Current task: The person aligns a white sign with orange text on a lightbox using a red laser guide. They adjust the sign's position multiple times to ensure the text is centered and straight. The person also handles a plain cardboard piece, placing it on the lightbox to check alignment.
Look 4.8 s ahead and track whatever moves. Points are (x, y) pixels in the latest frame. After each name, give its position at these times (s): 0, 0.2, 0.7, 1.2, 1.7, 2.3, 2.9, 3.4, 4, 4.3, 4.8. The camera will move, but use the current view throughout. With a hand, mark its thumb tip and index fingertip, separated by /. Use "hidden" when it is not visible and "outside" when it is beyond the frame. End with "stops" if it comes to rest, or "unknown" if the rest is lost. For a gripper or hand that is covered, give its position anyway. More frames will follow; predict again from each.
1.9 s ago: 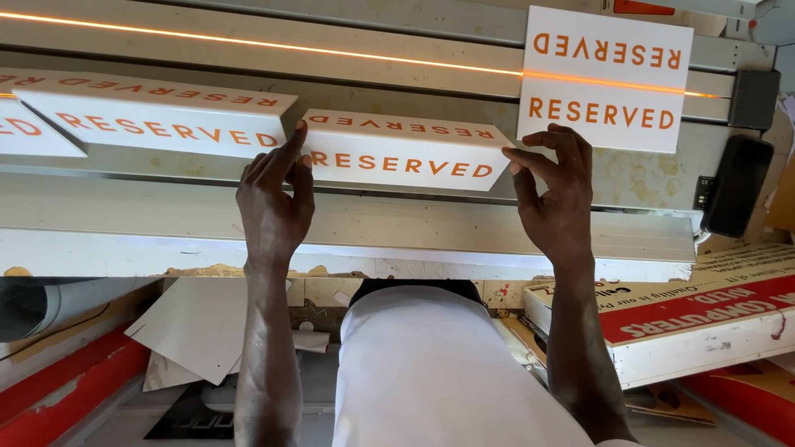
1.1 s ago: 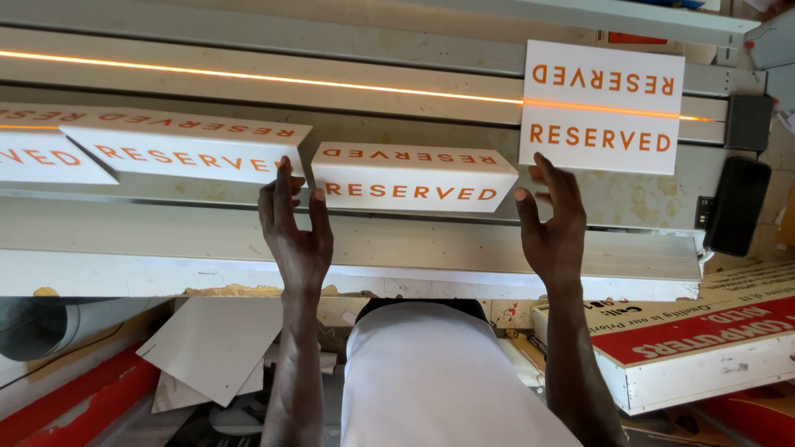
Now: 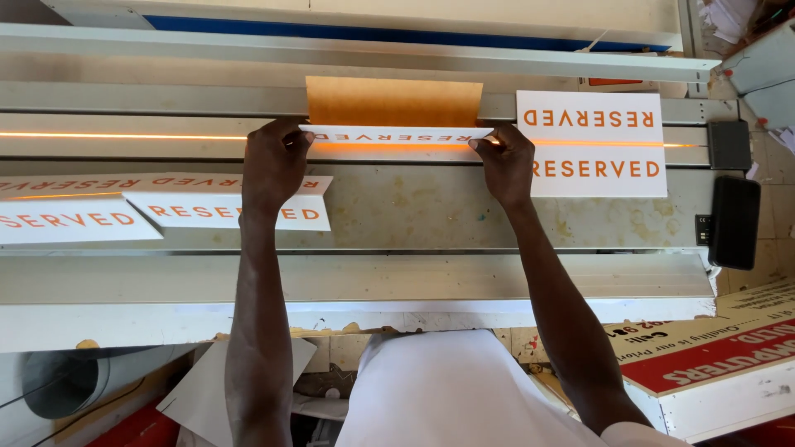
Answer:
left hand: (306, 132)/(311, 123) (315, 128)/(315, 116) (313, 116)/(321, 115) (315, 114)/(322, 124) (314, 116)/(323, 132) (401, 115)/(387, 77) (418, 110)/(405, 83) (415, 111)/(405, 83) (412, 126)/(408, 89) (410, 133)/(410, 90) (413, 121)/(409, 83)
right hand: (482, 140)/(485, 140) (476, 138)/(479, 144) (474, 135)/(473, 135) (475, 133)/(472, 133) (474, 133)/(473, 135) (472, 135)/(470, 133) (474, 138)/(468, 137) (502, 168)/(498, 134) (492, 164)/(491, 131) (497, 160)/(485, 135) (495, 159)/(484, 136)

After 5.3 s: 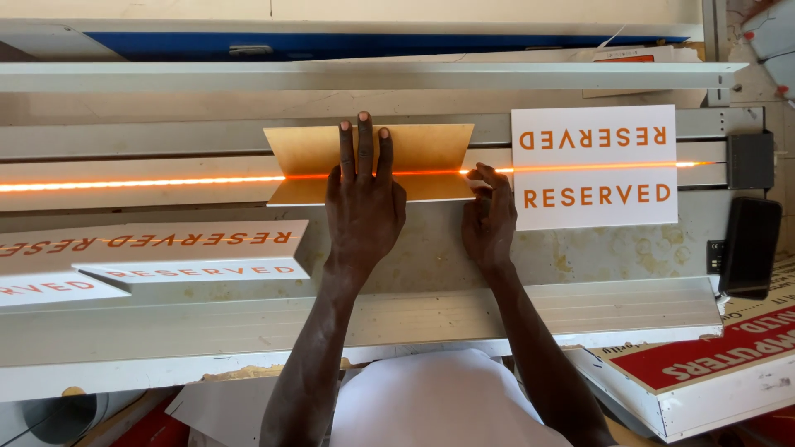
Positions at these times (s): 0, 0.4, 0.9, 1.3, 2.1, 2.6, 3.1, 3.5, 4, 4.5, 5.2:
right hand: (480, 201)/(477, 167) (480, 201)/(471, 169) (477, 200)/(473, 166) (476, 201)/(471, 169) (474, 200)/(465, 170) (472, 198)/(464, 174) stops

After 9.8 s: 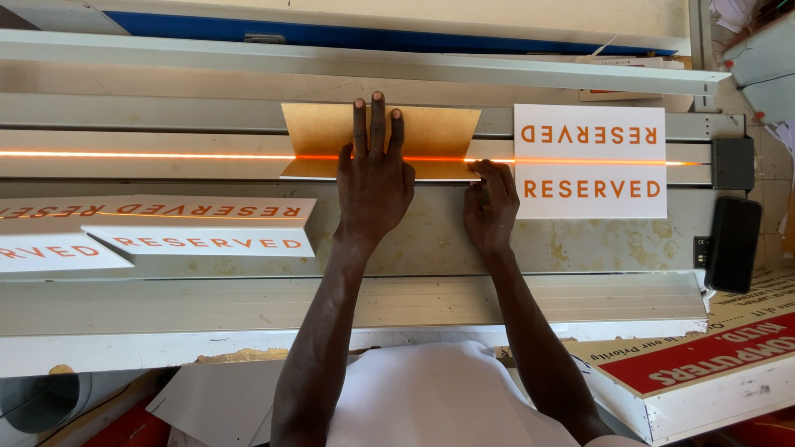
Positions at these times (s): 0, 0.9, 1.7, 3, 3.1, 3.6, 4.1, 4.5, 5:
left hand: (399, 161)/(400, 113) (399, 163)/(399, 114) (403, 163)/(400, 115) (347, 160)/(341, 111) (347, 160)/(341, 112) (349, 165)/(342, 111) stops
right hand: (481, 185)/(469, 163) (484, 189)/(470, 164) (431, 184)/(419, 126) (439, 175)/(425, 117) (439, 176)/(423, 117) stops

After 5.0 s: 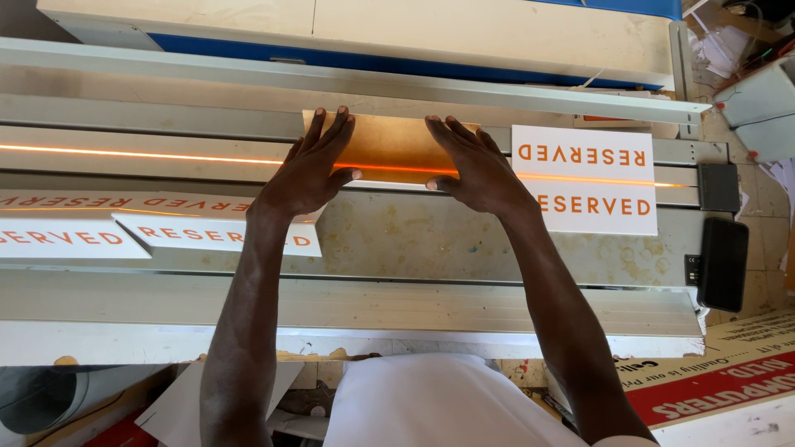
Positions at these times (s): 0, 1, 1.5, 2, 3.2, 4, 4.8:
folded white RESERVED sign with brown backing: (390, 151) (391, 151) (389, 149) (435, 192) (419, 247) (420, 247) (402, 228)
left hand: (357, 172)/(353, 120) (359, 173)/(354, 121) (357, 169)/(351, 120) (385, 249)/(334, 185) (357, 245)/(352, 233) (419, 260)/(418, 238) (445, 272)/(448, 255)
right hand: (441, 186)/(426, 124) (442, 187)/(427, 123) (419, 186)/(418, 150) (481, 185)/(464, 187) (385, 288)/(392, 235) (445, 262)/(468, 228) (494, 268)/(519, 238)

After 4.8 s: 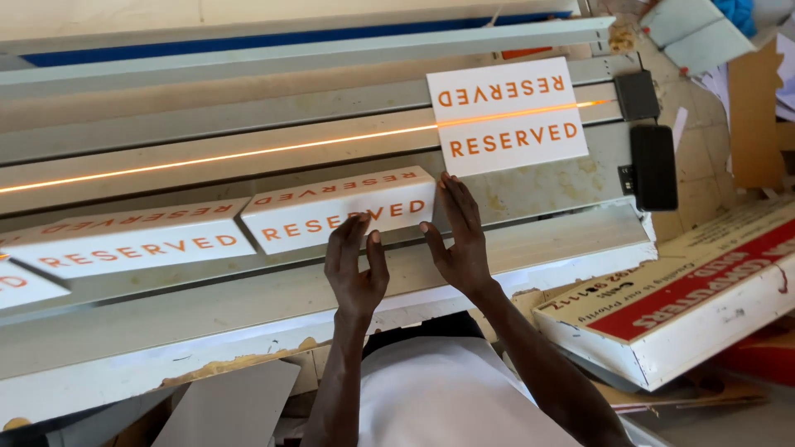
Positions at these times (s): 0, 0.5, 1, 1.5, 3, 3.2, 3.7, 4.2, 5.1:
flat white RESERVED sign: (507, 117) (507, 117) (501, 112) (498, 114) (492, 128) stops
left hand: (375, 235)/(370, 217) (524, 195)/(528, 184) (549, 132)/(539, 120) (546, 131)/(539, 118) (542, 140)/(529, 129) stops
right hand: (424, 221)/(439, 184) (568, 177)/(561, 169) (598, 131)/(592, 122) (600, 120)/(592, 111) (520, 110)/(504, 62) (520, 111)/(505, 60) (521, 108)/(501, 64) stops

